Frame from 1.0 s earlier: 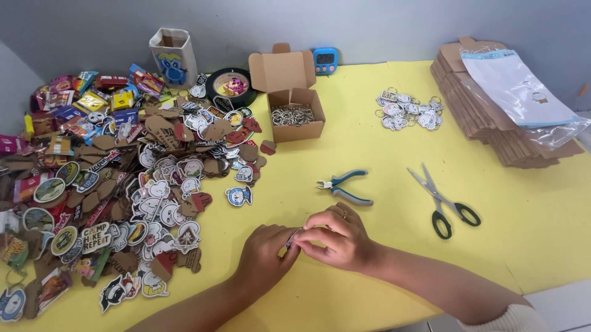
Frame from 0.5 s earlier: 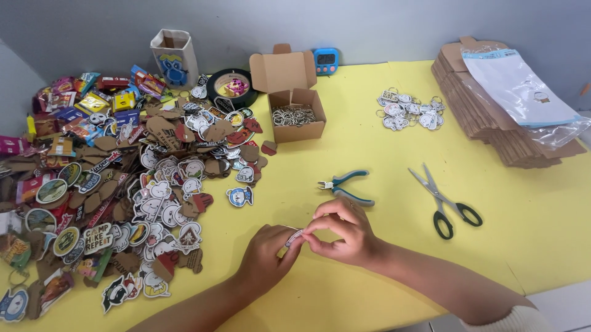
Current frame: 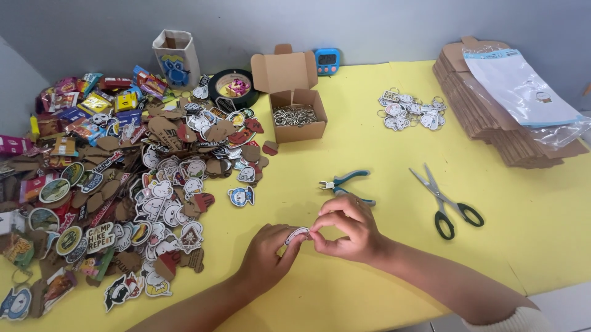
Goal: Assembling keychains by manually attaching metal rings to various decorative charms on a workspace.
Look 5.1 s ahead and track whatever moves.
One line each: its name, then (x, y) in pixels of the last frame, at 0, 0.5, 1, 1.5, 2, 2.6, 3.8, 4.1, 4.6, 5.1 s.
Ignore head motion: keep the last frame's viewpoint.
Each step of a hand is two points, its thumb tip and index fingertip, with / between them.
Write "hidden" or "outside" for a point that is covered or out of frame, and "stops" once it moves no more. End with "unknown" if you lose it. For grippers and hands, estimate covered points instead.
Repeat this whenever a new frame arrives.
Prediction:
small metal key ring: (307, 232) (319, 227) (324, 206) (298, 233) (305, 226) (306, 225) (303, 225) (303, 228) stops
left hand: (300, 238)/(306, 236) (291, 228)/(304, 235) (298, 231)/(293, 234) (300, 237)/(289, 235) (292, 229)/(304, 215) (302, 229)/(312, 228) (301, 234)/(304, 230) stops
right hand: (312, 228)/(317, 226) (325, 221)/(330, 220) (335, 202)/(341, 201) (306, 233)/(296, 232) (314, 228)/(317, 216) (311, 223)/(314, 225) (303, 226)/(310, 229) (301, 237)/(311, 237) (301, 239)/(315, 240) (301, 236)/(313, 235)

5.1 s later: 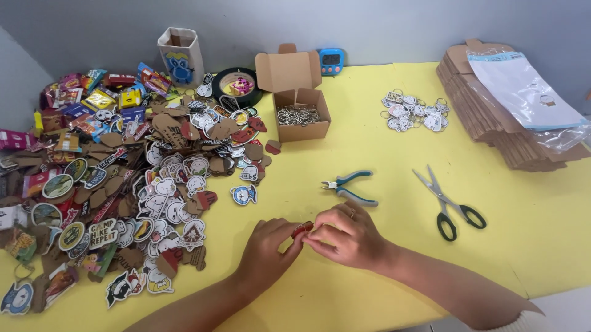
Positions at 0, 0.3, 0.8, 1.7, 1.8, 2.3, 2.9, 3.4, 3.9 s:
white cartoon charm with red back: (301, 230) (302, 231) (302, 227) (301, 231) (301, 231) (301, 225) (298, 226) (290, 217) (276, 211)
small metal key ring: (307, 231) (307, 227) (308, 227) (312, 234) (312, 234) (313, 224) (311, 224) (309, 218) (311, 227)
left hand: (301, 234)/(308, 227) (304, 235)/(307, 229) (299, 230)/(308, 217) (280, 227)/(301, 217) (282, 226)/(300, 217) (294, 242)/(298, 215) (297, 236)/(295, 215) (287, 228)/(283, 207) (277, 216)/(274, 194)
right hand: (304, 236)/(316, 236) (308, 232)/(319, 230) (312, 227)/(318, 225) (316, 232)/(319, 229) (315, 233)/(319, 230) (316, 226)/(318, 227) (313, 225)/(315, 226) (315, 219)/(317, 217) (321, 228)/(322, 226)

